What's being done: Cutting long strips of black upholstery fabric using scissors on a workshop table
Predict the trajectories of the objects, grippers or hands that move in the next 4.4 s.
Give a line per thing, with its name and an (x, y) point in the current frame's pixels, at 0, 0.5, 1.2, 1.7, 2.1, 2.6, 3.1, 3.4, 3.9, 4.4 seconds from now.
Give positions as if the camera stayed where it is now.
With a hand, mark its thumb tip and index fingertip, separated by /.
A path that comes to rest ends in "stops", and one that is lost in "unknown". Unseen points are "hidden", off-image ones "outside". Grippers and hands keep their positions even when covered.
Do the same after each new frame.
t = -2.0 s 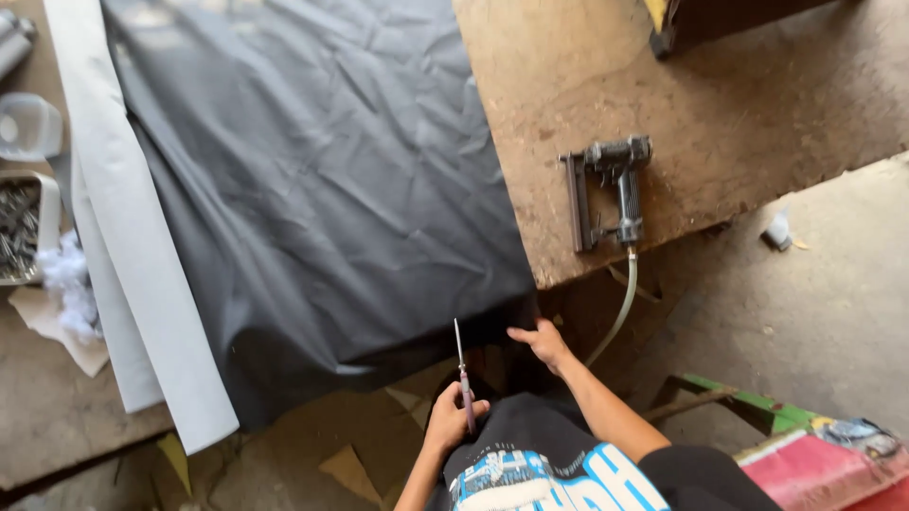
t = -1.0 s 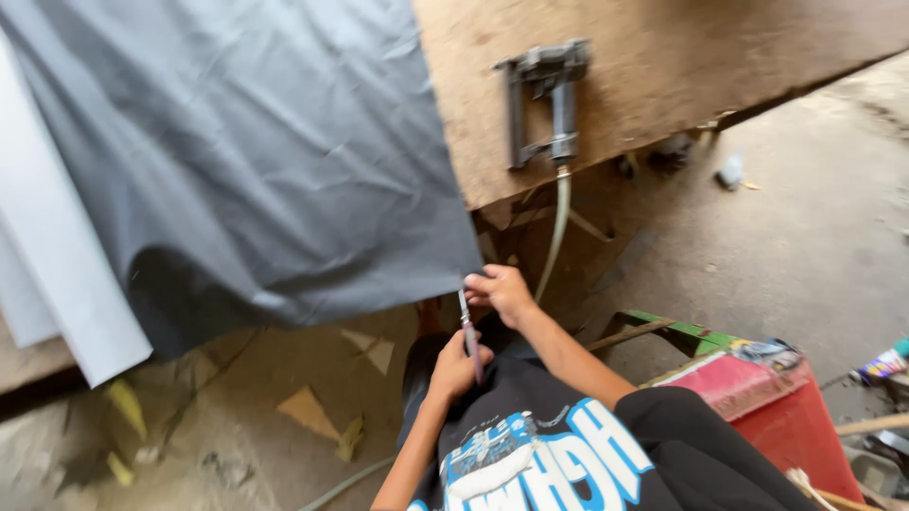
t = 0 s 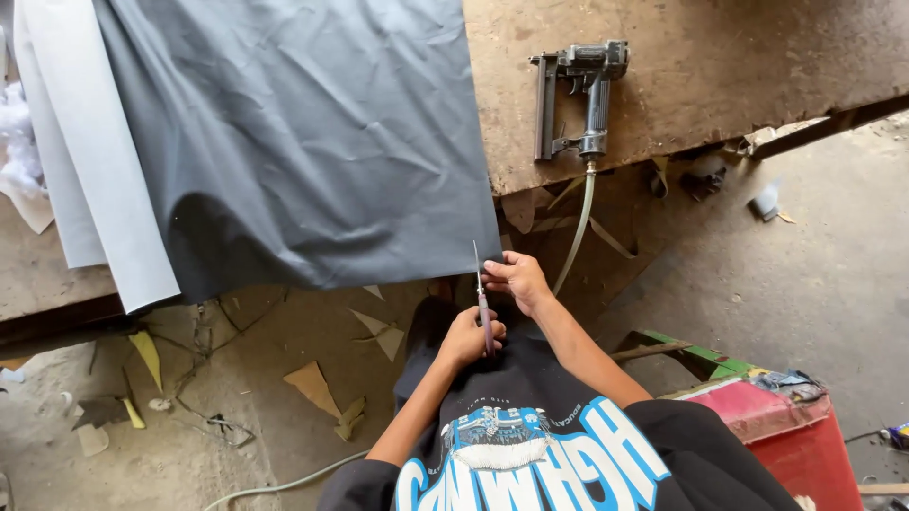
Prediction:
purple-handled scissors: (481, 299) (485, 300) (477, 260) (471, 231) (466, 206) (461, 167) (456, 131) (452, 102) (449, 51) (445, 12)
black upholstery fabric sheet: (298, 142) (305, 146) (303, 122) (293, 100) (290, 81) (283, 61) (273, 39) (266, 41) (274, 30) (264, 19)
long black fabric strip: hidden hidden hidden (493, 235) (494, 233) (497, 225) (503, 206) (506, 198) (517, 184) (523, 167)
left hand: (505, 330)/(496, 319) (506, 332)/(501, 321) (501, 296)/(497, 295) (495, 261)/(489, 264) (486, 235)/(482, 239) (480, 194)/(475, 202) (476, 160)/(473, 164) (471, 133)/(464, 135) (467, 82)/(463, 87) (466, 41)/(464, 46)
right hand: (485, 263)/(487, 261) (491, 262)/(490, 263) (494, 266)/(495, 275) (499, 266)/(501, 277) (504, 265)/(505, 276) (510, 266)/(520, 279) (527, 261)/(535, 275) (536, 262)/(542, 276) (564, 263)/(578, 278) (585, 259)/(601, 268)

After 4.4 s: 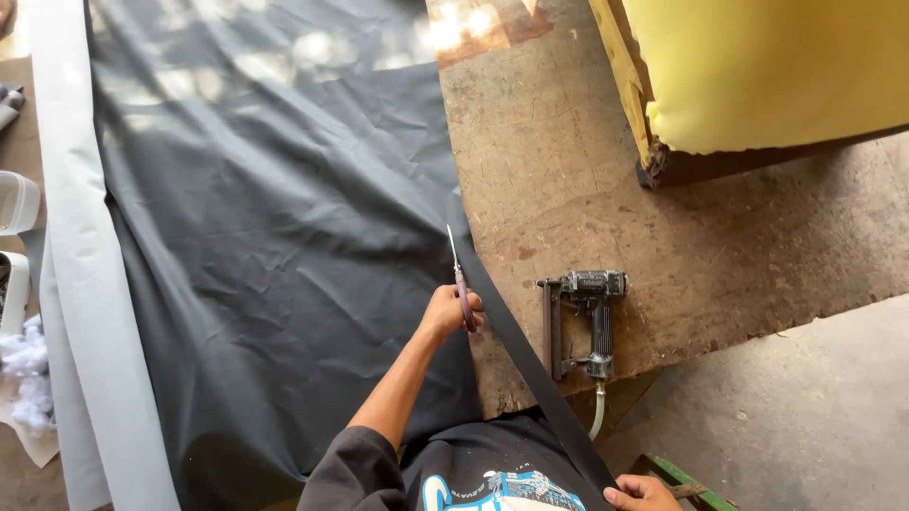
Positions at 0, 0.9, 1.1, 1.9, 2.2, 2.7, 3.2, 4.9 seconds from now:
purple-handled scissors: (459, 277) (452, 253) (451, 244) (441, 197) (437, 177) (431, 144) (423, 93) (92, 325)
black upholstery fabric sheet: (284, 248) (288, 215) (284, 224) (283, 198) (281, 175) (280, 144) (276, 117) (293, 193)
long black fabric strip: (533, 372) (507, 311) (507, 309) (509, 296) (501, 287) (490, 261) (481, 223) (451, 191)
left hand: (479, 304)/(478, 308) (478, 276)/(475, 274) (473, 267)/(471, 265) (461, 222)/(459, 226) (457, 200)/(453, 206) (450, 168)/(448, 173) (440, 115)/(434, 123) (142, 327)/(93, 351)
right hand: (602, 486)/(619, 499) (456, 212)/(472, 214) (464, 226)/(463, 236) (473, 226)/(475, 237) (476, 224)/(476, 235) (483, 222)/(483, 234) (486, 221)/(495, 237) (448, 214)/(452, 220)

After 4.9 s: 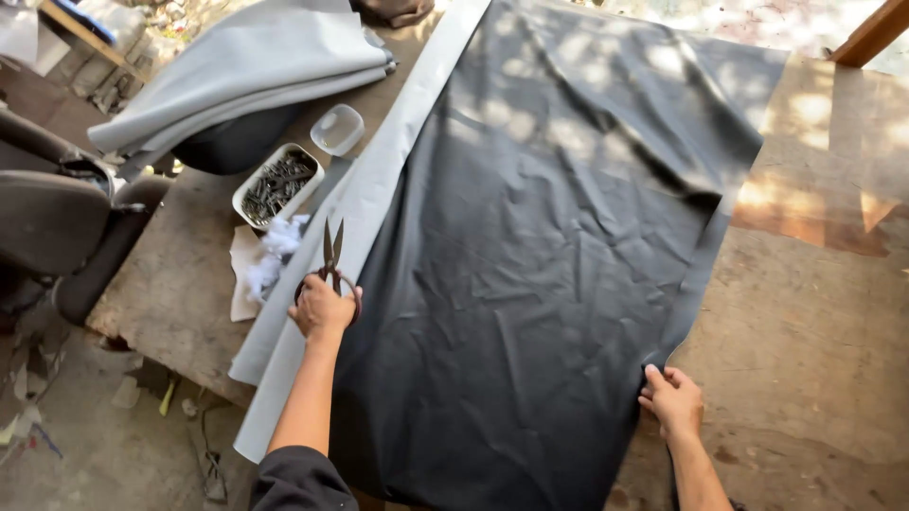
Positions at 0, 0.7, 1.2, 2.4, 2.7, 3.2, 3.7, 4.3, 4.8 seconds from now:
purple-handled scissors: (331, 267) (249, 329) (435, 344) (651, 298) (558, 262) (457, 295) (583, 344) (598, 337) (595, 323)
black upholstery fabric sheet: (533, 263) (494, 286) (503, 272) (540, 200) (548, 218) (528, 234) (524, 238) (532, 227) (520, 234)
long black fabric strip: (668, 348) (652, 479) outside (631, 381) (662, 313) (619, 362) (604, 423) (612, 428) (593, 458)
left hand: (357, 290)/(318, 285) (271, 340)/(249, 332) (443, 386)/(441, 374) (658, 329)/(646, 330) (560, 286)/(548, 265) (461, 314)/(440, 291) (590, 367)/(569, 370) (603, 367)/(596, 370) (596, 355)/(584, 355)
right hand: (651, 366)/(649, 373) (575, 445)/(575, 450) (570, 503)/(578, 497) (688, 255)/(734, 232) (682, 280)/(685, 285) (646, 311)/(650, 315) (636, 314)/(632, 321) (626, 320)/(618, 315) (596, 340)/(588, 342)

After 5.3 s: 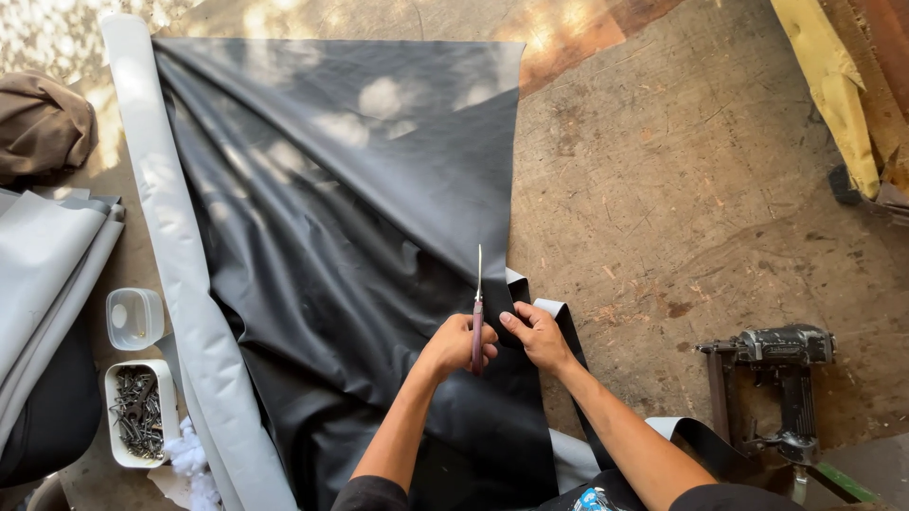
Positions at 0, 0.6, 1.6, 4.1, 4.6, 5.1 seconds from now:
purple-handled scissors: (479, 307) (481, 288) (483, 222) (622, 264) (530, 349) (571, 500)
black upholstery fabric sheet: (362, 270) (365, 270) (356, 242) (389, 363) stops
long black fabric strip: (589, 419) (587, 414) (560, 332) hidden hidden (661, 425)
left hand: (496, 341)/(494, 345) (498, 325)/(496, 332) (489, 255)/(483, 258) (601, 282)/(601, 282) (552, 365)/(544, 353) outside/(608, 501)
right hand: (503, 313)/(504, 323) (511, 323)/(514, 336) (533, 339)/(564, 354) unknown

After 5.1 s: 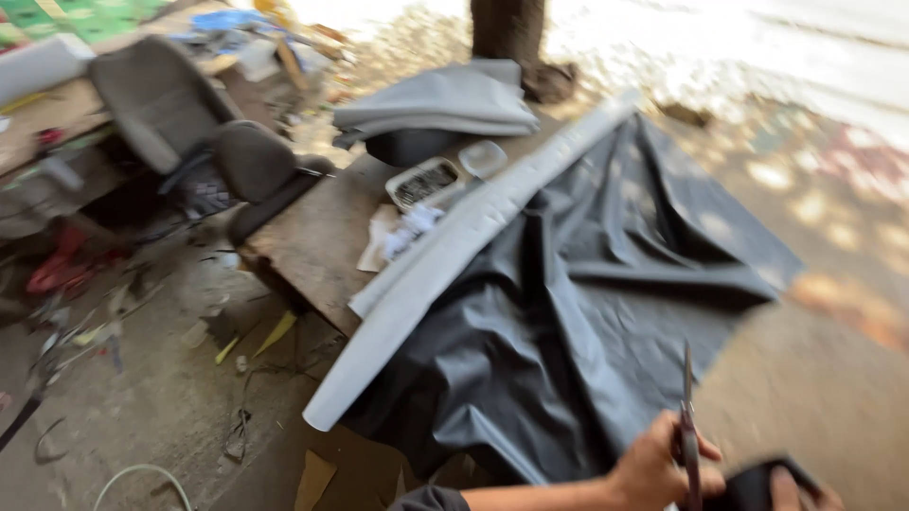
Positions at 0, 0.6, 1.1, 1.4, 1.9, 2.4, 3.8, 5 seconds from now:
purple-handled scissors: (687, 423) outside outside outside outside (617, 481) hidden outside
black upholstery fabric sheet: (568, 319) (568, 319) (568, 319) (568, 319) (568, 319) (568, 319) (580, 323) (514, 412)
long black fabric strip: (760, 480) outside outside outside outside outside outside outside
left hand: (717, 484)/(706, 451) outside outside outside outside outside/(605, 504) unknown
right hand: (767, 475)/(792, 463) outside outside outside outside outside (756, 341)/(797, 334) outside

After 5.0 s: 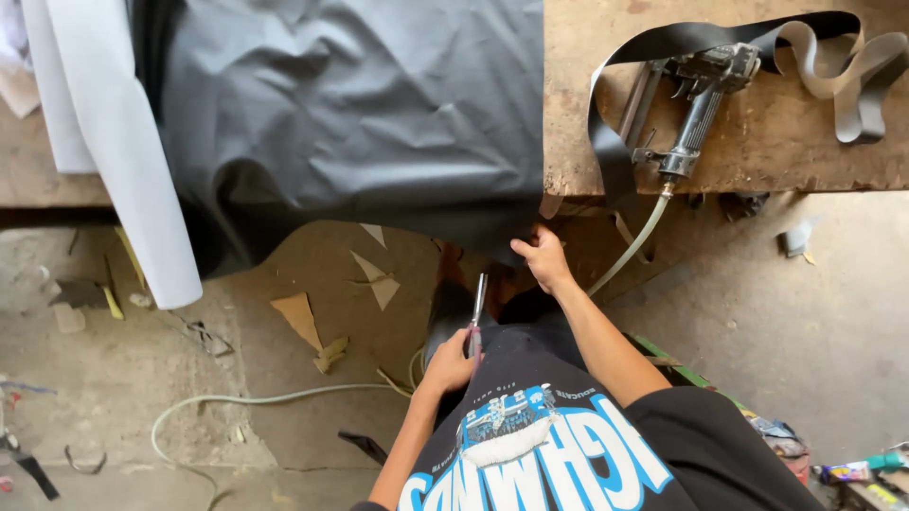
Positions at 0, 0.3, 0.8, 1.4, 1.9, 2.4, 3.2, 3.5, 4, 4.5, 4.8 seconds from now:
purple-handled scissors: (474, 326) (501, 333) (520, 329) (521, 325) (522, 308) (519, 291) (512, 265) (510, 251) (505, 234) (496, 211) (494, 206)
black upholstery fabric sheet: (348, 121) (354, 173) (364, 195) (364, 183) (364, 176) (356, 142) (356, 110) (352, 100) (351, 88) (336, 57) (326, 25)
left hand: (487, 355)/(476, 337) (516, 358)/(506, 342) (535, 358)/(524, 343) (537, 356)/(529, 340) (534, 341)/(528, 331) (534, 323)/(525, 320) (527, 302)/(520, 300) (523, 289)/(517, 288) (521, 272)/(517, 272) (512, 245)/(508, 239) (510, 239)/(507, 233)
right hand: (510, 238)/(518, 226) (524, 263)/(527, 248) (522, 281)/(528, 262) (525, 284)/(529, 267) (527, 288)/(530, 275) (526, 301)/(533, 292) (527, 328)/(533, 320) (529, 339)/(536, 331) (531, 348)/(534, 340) (545, 333)/(550, 320) (524, 210)/(549, 178)

